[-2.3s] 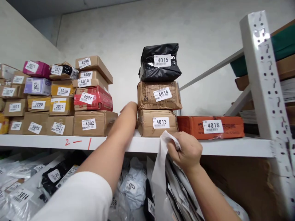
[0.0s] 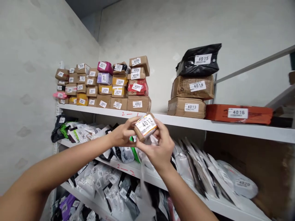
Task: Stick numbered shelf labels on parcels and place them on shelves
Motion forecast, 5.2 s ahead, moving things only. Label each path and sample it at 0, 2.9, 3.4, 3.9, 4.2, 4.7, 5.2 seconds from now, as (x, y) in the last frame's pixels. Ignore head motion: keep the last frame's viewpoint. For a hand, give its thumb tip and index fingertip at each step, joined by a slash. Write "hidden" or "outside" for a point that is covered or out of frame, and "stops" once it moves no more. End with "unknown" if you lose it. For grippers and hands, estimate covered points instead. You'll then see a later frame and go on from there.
white label backing strip: (145, 187) (258, 173) (242, 141) (225, 135) (225, 155) outside outside
cardboard box 4013: (187, 107) (189, 107) (172, 105) (157, 104) (161, 105) (161, 105) hidden
crumpled cardboard box 4014: (193, 87) (191, 86) (179, 87) (167, 89) (167, 90) hidden hidden
black plastic parcel 4015: (199, 61) (196, 62) (183, 71) (170, 80) (169, 82) hidden hidden
flat orange box 4016: (238, 114) (239, 112) (207, 109) (194, 109) (196, 110) (196, 110) hidden
left hand: (139, 144)/(141, 135) (192, 98)/(181, 82) unknown
right hand: (139, 137)/(154, 119) (259, 103)/(268, 111) (227, 101)/(233, 113) (209, 102)/(215, 113) (230, 117)/(232, 120) outside outside

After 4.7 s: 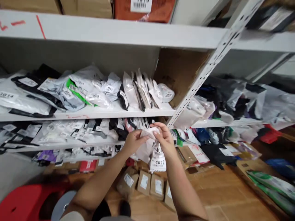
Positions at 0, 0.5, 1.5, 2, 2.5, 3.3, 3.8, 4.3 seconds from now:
white label backing strip: (154, 150) (130, 182) (122, 195) (122, 199) (122, 198) (122, 201) (116, 207) (111, 211)
left hand: (150, 137)/(148, 135) (122, 167)/(121, 170) (121, 196)/(120, 198) (126, 196)/(125, 198) (124, 192)/(125, 194) (123, 200)/(124, 197) (120, 202)/(118, 203) (116, 208)/(115, 209)
right hand: (153, 132)/(155, 124) (133, 180)/(134, 170) (122, 196)/(125, 196) (124, 197)/(126, 194) (125, 194)/(127, 192) (124, 199)/(125, 199) (123, 198)/(124, 199) (121, 197)/(121, 198)

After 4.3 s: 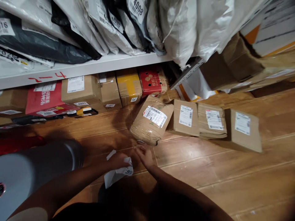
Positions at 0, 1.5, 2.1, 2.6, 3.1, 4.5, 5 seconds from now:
white label backing strip: (120, 171) (177, 153) (179, 151) (177, 150) (172, 159) (181, 154) (181, 161)
number sticker 4012: hidden (176, 153) (180, 149) (179, 146) (177, 151) (199, 141) (215, 141)
number sticker 4013: hidden hidden (178, 156) (178, 153) (176, 158) (190, 151) (187, 160)
left hand: (131, 164)/(127, 165) (177, 143)/(176, 144) (178, 139)/(174, 144) (177, 145)/(174, 147) (175, 152)/(173, 153) (187, 148)/(178, 150) (187, 156)/(176, 157)
right hand: (137, 145)/(137, 146) (183, 147)/(181, 147) (185, 140)/(183, 140) (185, 136)/(183, 138) (183, 133)/(184, 134) (207, 142)/(203, 144) (208, 135)/(215, 138)

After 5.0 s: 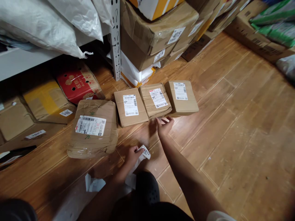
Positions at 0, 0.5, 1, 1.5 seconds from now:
white label backing strip: (141, 157) (140, 150) (137, 154) (139, 154)
number sticker 4013: (145, 152) (144, 146) (140, 139) (158, 120)
left hand: (144, 149)/(137, 154) (141, 144)/(140, 145) (136, 140)/(136, 142) (139, 141)/(135, 148)
right hand: (157, 118)/(164, 116) (149, 129)/(148, 128) (141, 138)/(142, 136) (162, 119)/(161, 120)

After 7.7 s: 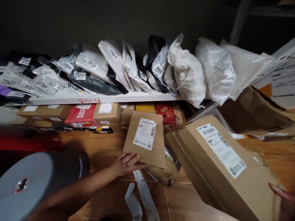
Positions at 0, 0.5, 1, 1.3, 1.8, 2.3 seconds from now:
flat cardboard box: (145, 139) (155, 114) (161, 114) stops
tall cardboard box: hidden hidden (133, 137) (145, 132) (138, 125) (135, 115)
left hand: (139, 161)/(147, 165) (156, 132)/(164, 129) (96, 137)/(99, 124) (126, 136)/(118, 119) (123, 125)/(121, 116) (133, 126)/(129, 113)

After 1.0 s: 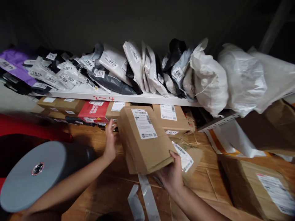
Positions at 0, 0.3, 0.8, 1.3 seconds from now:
tall cardboard box: (144, 139) (157, 135) (149, 127) (147, 117)
left hand: (111, 134)/(113, 121) (139, 136)/(132, 119) (136, 125)/(133, 116) (145, 127)/(142, 114)
right hand: (170, 151)/(160, 146) (177, 150)/(174, 145) (163, 139)/(160, 135) unknown

